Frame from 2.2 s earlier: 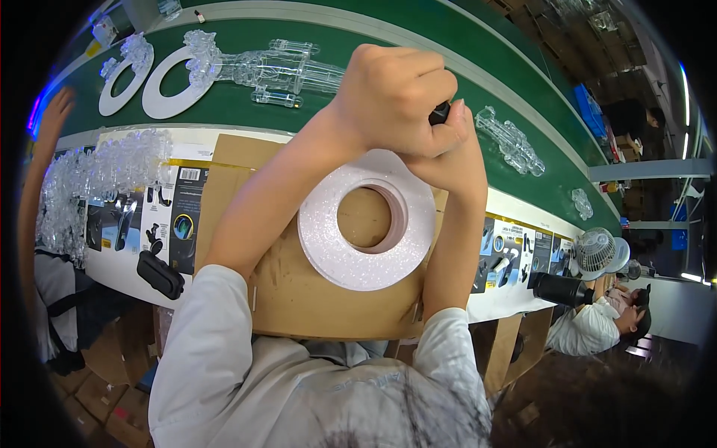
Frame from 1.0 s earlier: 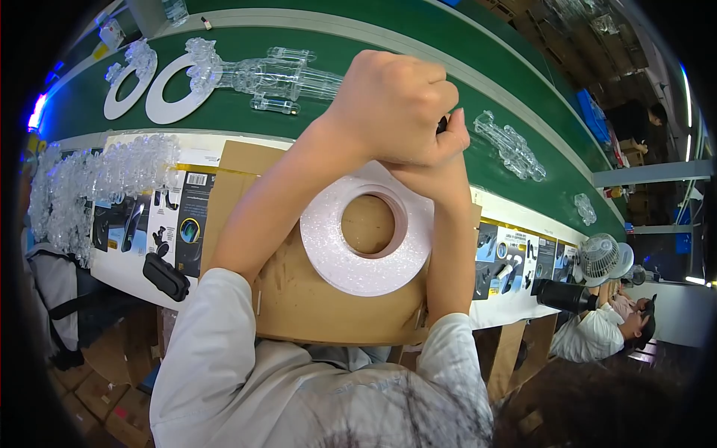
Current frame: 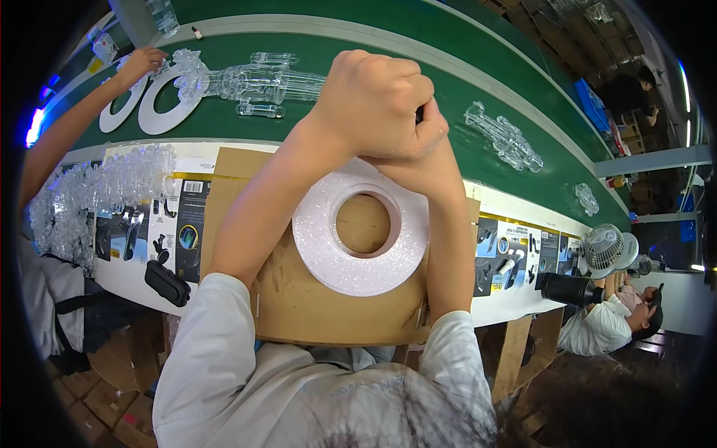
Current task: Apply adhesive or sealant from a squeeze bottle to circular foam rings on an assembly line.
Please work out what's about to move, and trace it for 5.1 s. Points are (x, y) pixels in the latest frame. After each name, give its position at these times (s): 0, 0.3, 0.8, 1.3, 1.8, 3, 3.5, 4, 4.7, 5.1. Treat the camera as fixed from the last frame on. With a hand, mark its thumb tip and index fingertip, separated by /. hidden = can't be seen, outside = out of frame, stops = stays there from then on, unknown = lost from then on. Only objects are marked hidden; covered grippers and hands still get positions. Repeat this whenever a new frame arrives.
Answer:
black squeeze bottle: (420, 115) (423, 122) (425, 121) (420, 120) (413, 124) (398, 146) (400, 152) (397, 154) (384, 163) (372, 162)
left hand: (420, 105)/(400, 105) (428, 111)/(408, 110) (426, 116)/(406, 115) (423, 115)/(406, 113) (419, 120)/(402, 115) (398, 137)/(382, 135) (403, 144)/(378, 138) (391, 144)/(370, 140) (394, 153)/(373, 148) (373, 152)/(356, 152)
right hand: (359, 142)/(379, 125) (358, 158)/(370, 130) (364, 162)/(368, 136) (371, 159)/(369, 139) (353, 172)/(367, 127) (341, 199)/(368, 130) (329, 201)/(355, 138) (324, 201)/(354, 128) (330, 200)/(339, 159) (333, 197)/(342, 184)

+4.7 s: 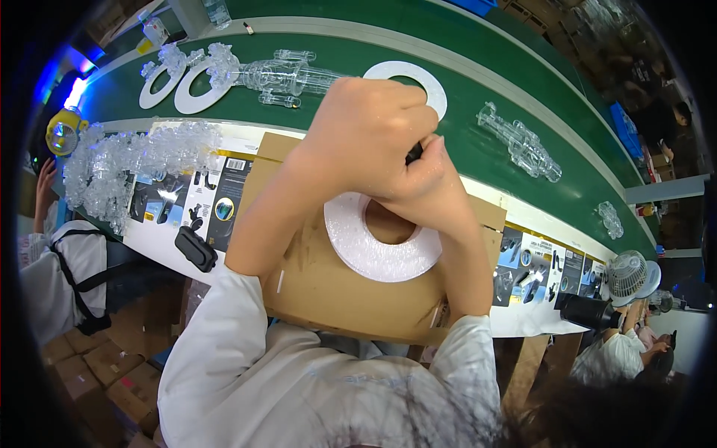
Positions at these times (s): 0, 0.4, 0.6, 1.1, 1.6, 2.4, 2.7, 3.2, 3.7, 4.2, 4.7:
black squeeze bottle: (413, 153) (403, 151) (400, 155) (403, 157) (415, 161) (420, 173) (442, 198) (443, 183) (440, 183) (372, 228) (373, 229)
left hand: (422, 143)/(403, 136) (404, 140)/(388, 138) (398, 144)/(381, 141) (400, 145)/(384, 141) (414, 147)/(401, 147) (430, 159)/(405, 156) (452, 191)/(425, 183) (444, 179)/(425, 172) (449, 184)/(423, 170) (438, 181)/(420, 176) (435, 179)/(417, 176)
right hand: (362, 184)/(374, 148) (365, 181)/(374, 170) (363, 184)/(372, 175) (362, 188)/(370, 166) (382, 192)/(393, 182) (376, 204)/(387, 173) (375, 227)/(396, 177) (382, 216)/(389, 174) (380, 219)/(387, 180) (379, 234)/(395, 167) (380, 229)/(390, 181)

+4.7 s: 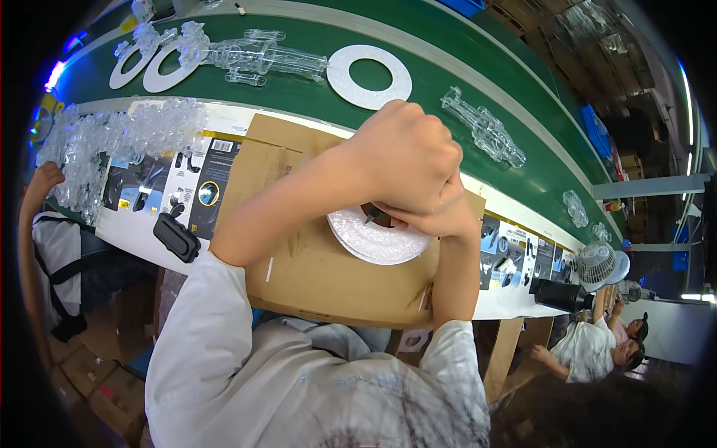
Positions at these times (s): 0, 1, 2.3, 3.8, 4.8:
black squeeze bottle: (375, 212) (355, 207) (363, 219) (349, 123) (380, 123)
white glittery foam ring: (378, 245) (378, 245) (378, 245) (361, 237) (533, 176)
left hand: (438, 166)/(422, 161) (423, 169)/(403, 160) (427, 178)/(407, 170) (378, 59)/(356, 63) (394, 55)/(371, 66)
right hand: (380, 213)/(392, 166) (357, 203)/(364, 188) (361, 211)/(366, 200) (383, 256)/(382, 208) (516, 186)/(525, 178)

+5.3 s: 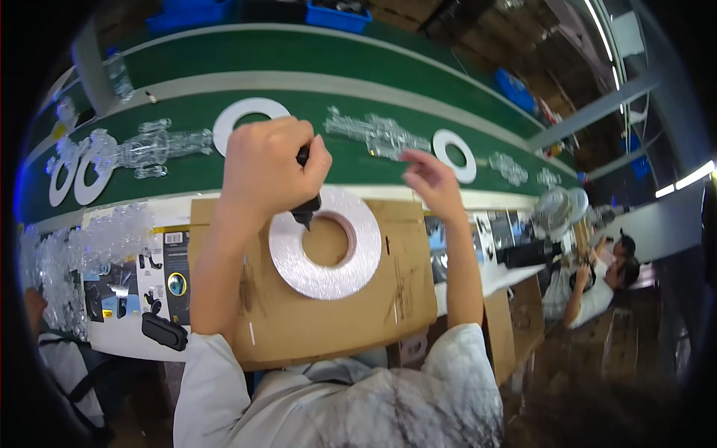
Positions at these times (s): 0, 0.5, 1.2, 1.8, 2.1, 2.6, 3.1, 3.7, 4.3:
black squeeze bottle: (305, 202) (307, 245) hidden hidden hidden hidden hidden (343, 194) (346, 186)
left hand: (319, 141)/(301, 152) (353, 198)/(339, 196) (355, 208)/(342, 201) (357, 212)/(343, 200) (357, 206)/(340, 202) (353, 205)/(338, 198) (357, 218)/(345, 204) (348, 188)/(324, 187) (347, 181)/(327, 182)
right hand: (408, 180)/(407, 154) (303, 246)/(309, 195) (313, 245)/(308, 215) (315, 248)/(308, 209) (322, 236)/(313, 198) (322, 233)/(313, 198) (314, 233)/(312, 204) (301, 244)/(315, 193) (304, 234)/(310, 194)

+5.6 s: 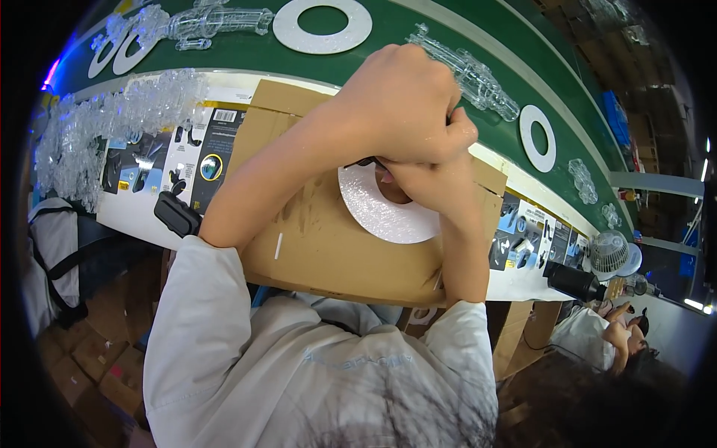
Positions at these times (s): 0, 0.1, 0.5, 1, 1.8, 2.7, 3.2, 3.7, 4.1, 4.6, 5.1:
black squeeze bottle: (448, 119) (446, 114) (489, 98) (478, 100) (479, 100) (486, 107) (489, 110) (486, 114) (482, 113) stops
left hand: (451, 120)/(423, 116) (456, 118)/(428, 112) (510, 101)/(485, 90) (491, 100)/(467, 95) (491, 100)/(474, 92) (492, 102)/(479, 96) (495, 106)/(480, 97) (487, 106)/(470, 95) (484, 107)/(470, 95) (483, 107)/(465, 95) (477, 105)/(461, 94)
right hand: (378, 150)/(397, 112) (385, 151)/(403, 109) (428, 123)/(443, 96) (415, 125)/(433, 93) (414, 124)/(442, 88) (436, 119)/(446, 112) (430, 114)/(449, 102) (425, 113)/(451, 96) (426, 119)/(451, 93) (416, 112)/(437, 100) (411, 120)/(444, 89)

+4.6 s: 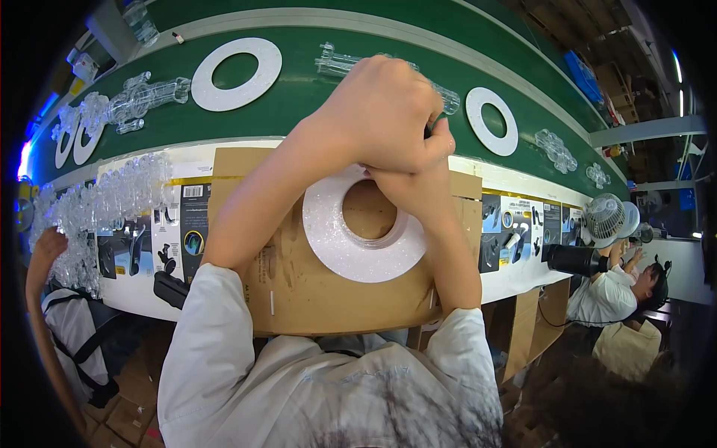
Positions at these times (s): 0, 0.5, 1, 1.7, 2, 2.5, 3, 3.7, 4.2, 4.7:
black squeeze bottle: (428, 131) (427, 132) (441, 132) (478, 134) (472, 157) (465, 164) (460, 163) (477, 158) (474, 157) (465, 157)
left hand: (430, 128)/(409, 119) (423, 127)/(405, 119) (467, 151)/(456, 114) (436, 134)/(456, 65) (430, 155)/(464, 90) (428, 173)/(450, 134) (424, 161)/(439, 134) (428, 157)/(465, 113) (431, 152)/(458, 119) (419, 157)/(458, 113)
right hand: (363, 150)/(383, 130) (361, 159)/(389, 115) (395, 151)/(406, 132) (524, 138)/(474, 101) (534, 133)/(475, 139) (513, 134)/(469, 152) (501, 135)/(462, 151) (522, 138)/(486, 148) (513, 141)/(478, 147) unknown

